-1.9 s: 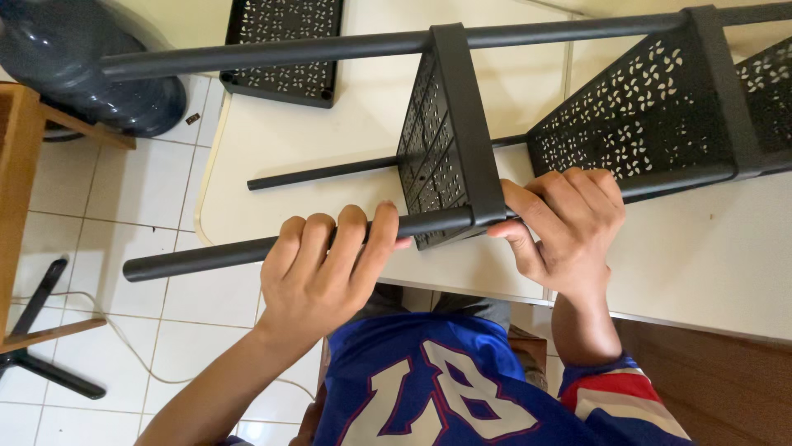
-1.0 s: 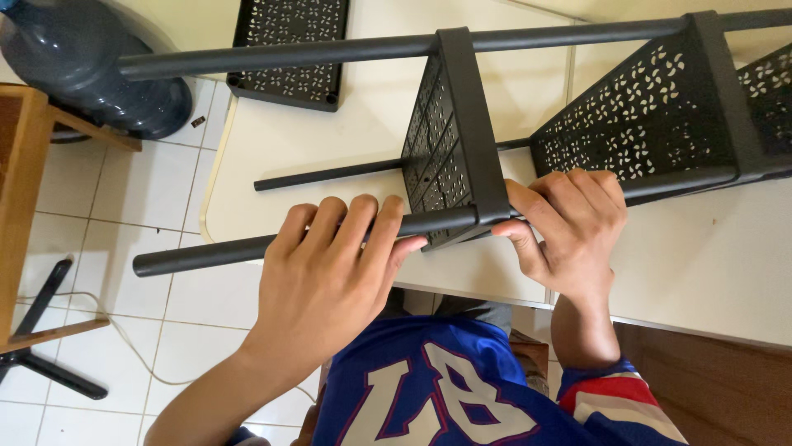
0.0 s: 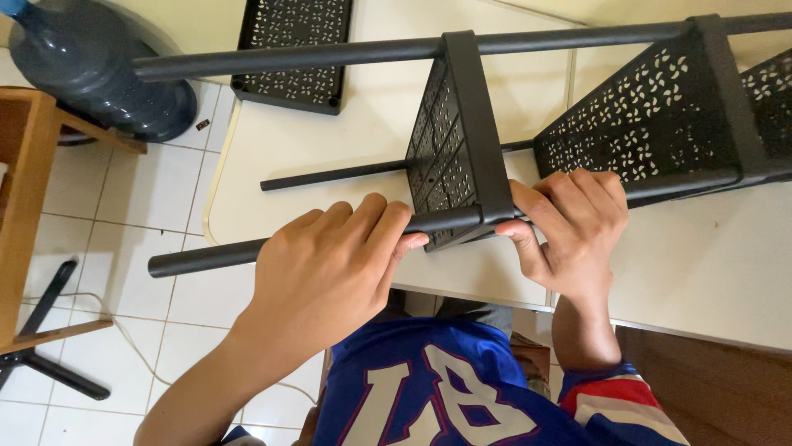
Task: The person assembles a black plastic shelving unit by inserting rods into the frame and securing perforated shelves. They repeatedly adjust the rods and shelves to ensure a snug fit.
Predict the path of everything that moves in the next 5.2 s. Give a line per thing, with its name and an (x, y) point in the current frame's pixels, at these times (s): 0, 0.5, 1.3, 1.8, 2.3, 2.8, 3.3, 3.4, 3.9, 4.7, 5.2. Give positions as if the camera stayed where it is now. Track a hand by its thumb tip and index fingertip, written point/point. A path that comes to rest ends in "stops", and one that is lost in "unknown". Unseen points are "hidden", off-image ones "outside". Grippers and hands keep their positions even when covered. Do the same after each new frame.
black plastic shelving unit: (625, 115) (635, 112) (636, 111) (635, 110) (637, 110) (642, 105) (638, 107) (637, 109) (639, 106) (642, 108) (648, 109)
black rod: (314, 242) (313, 242) (317, 238) (319, 237) (319, 238) (320, 237) (321, 227) stops
left hand: (414, 236)/(385, 227) (409, 230)/(390, 206) (413, 235)/(388, 197) (423, 226)/(393, 201) (427, 233)/(400, 202) (420, 222)/(391, 199) (423, 225)/(397, 215) (424, 225)/(399, 212) (424, 219)/(409, 191) (426, 224)/(418, 188) (432, 226)/(426, 196)

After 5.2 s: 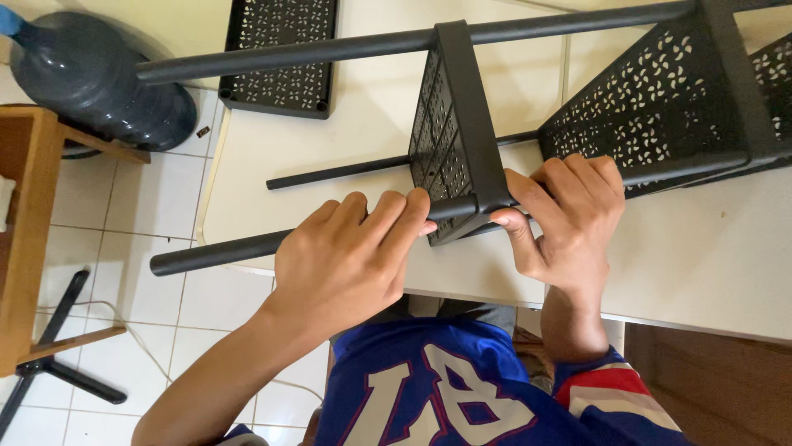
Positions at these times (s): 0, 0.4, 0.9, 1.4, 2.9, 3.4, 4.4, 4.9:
left hand: (420, 227)/(413, 197) (427, 221)/(414, 192) (415, 218)/(397, 195) (415, 225)/(403, 214) (423, 220)/(396, 188) (425, 224)/(389, 205) (426, 215)/(415, 187) (428, 220)/(416, 205)

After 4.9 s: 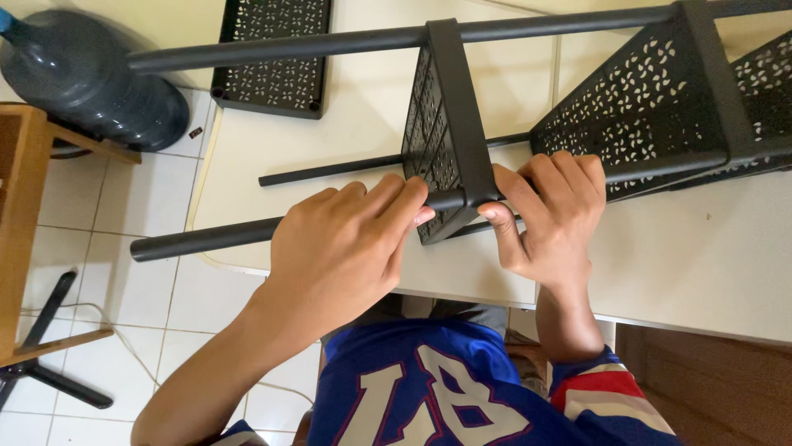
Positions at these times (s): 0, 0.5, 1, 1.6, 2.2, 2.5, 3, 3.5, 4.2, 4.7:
black rod: (297, 225) (301, 225) (301, 224) (301, 228) (301, 226) (304, 224) (300, 231) (300, 223) (308, 79) (308, 79)
left hand: (418, 216)/(406, 201) (420, 201)/(424, 176) (434, 207)/(427, 180) (430, 213)/(422, 181) (432, 219)/(419, 198) (439, 216)/(425, 183) (421, 213)/(401, 190) (421, 213)/(400, 196) (405, 240)/(413, 230) (436, 253)/(439, 217)
right hand: (474, 199)/(493, 174) (474, 204)/(493, 177) (475, 199)/(496, 174) (475, 204)/(497, 178) (474, 204)/(495, 174) (475, 204)/(494, 174) (476, 205)/(492, 177) (472, 204)/(492, 171) (468, 223)/(491, 210) (443, 235)/(448, 223)

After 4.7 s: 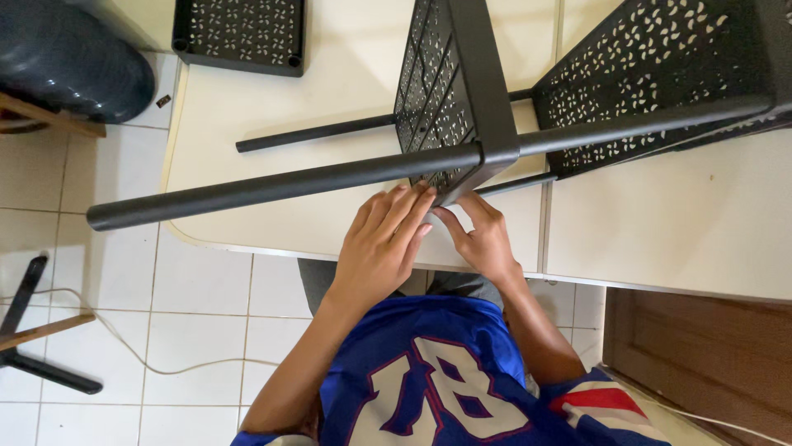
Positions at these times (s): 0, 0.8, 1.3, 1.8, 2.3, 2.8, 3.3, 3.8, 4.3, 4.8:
black plastic shelving unit: (625, 68) (628, 84) (607, 106) (598, 113) (590, 117) (589, 116) (576, 110) (532, 113) stops
left hand: (427, 227)/(429, 188) (445, 233)/(449, 186) (446, 218)/(445, 170) (445, 222)/(441, 171) (444, 223)/(433, 165) (430, 232)/(426, 185) (391, 232)/(381, 192) (286, 78)/(266, 46) (301, 45)/(287, 54) (323, 65)/(303, 71)
right hand: (435, 208)/(439, 195) (460, 212)/(465, 201) (459, 198)/(465, 188) (460, 199)/(458, 184) (449, 191)/(450, 175) (451, 184)/(459, 151) (432, 207)/(437, 157) (371, 99)/(367, 31) (346, 45)/outside (352, 69)/(346, 31)

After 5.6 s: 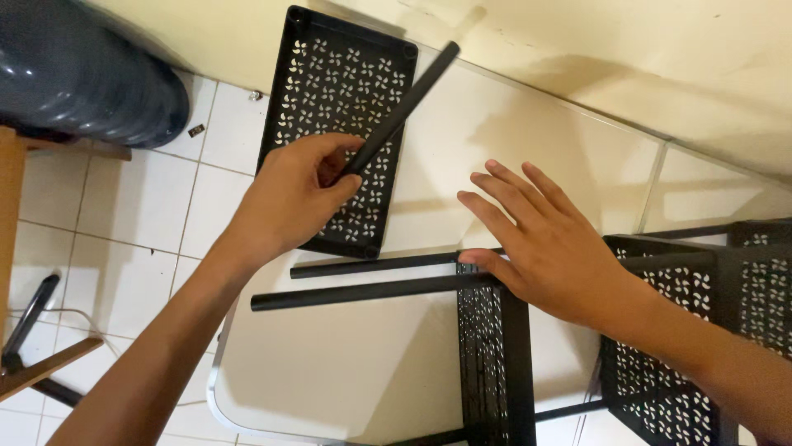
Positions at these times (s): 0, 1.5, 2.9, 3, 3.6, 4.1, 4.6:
black rod: (394, 120) (453, 371) (482, 359) (478, 357) (463, 368) (488, 368) (464, 376)
left hand: (358, 182)/(359, 144) (342, 403)/(319, 383) (433, 399)/(423, 384) (441, 401)/(432, 388) (467, 407)/(454, 393) (399, 392)/(386, 383) (341, 385)/(328, 375)
right hand: (462, 260)/(466, 194) (582, 358)/(595, 340) (543, 356)/(560, 336) (523, 355)/(537, 331) (463, 373)/(469, 346) (603, 365)/(624, 350) (599, 378)/(602, 364)

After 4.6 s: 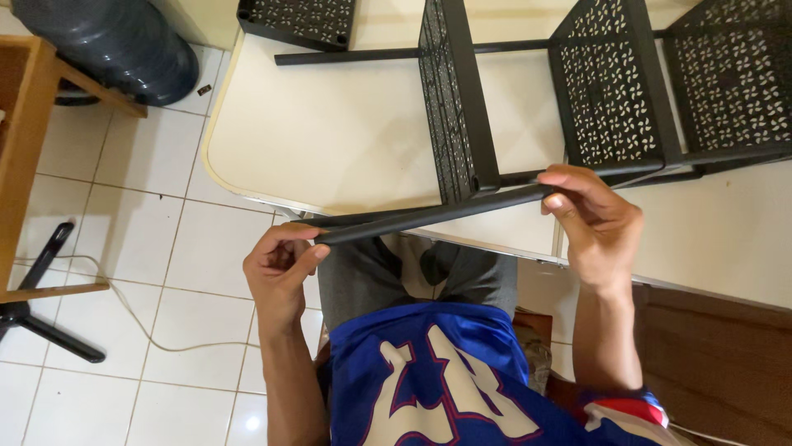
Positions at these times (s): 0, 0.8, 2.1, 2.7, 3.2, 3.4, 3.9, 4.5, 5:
black rod: (433, 216) (400, 231) (367, 212) (356, 210) (360, 215) stops
left hand: (326, 248)/(312, 235) (427, 244)/(407, 217) (432, 216)/(428, 190) (440, 212)/(428, 194) (435, 216)/(429, 193) (438, 219)/(431, 192) (441, 220)/(426, 201) (443, 219)/(434, 194) (439, 220)/(430, 190)
right hand: (550, 198)/(547, 179) (507, 226)/(504, 209) (492, 211)/(497, 192) (491, 214)/(500, 192) stops

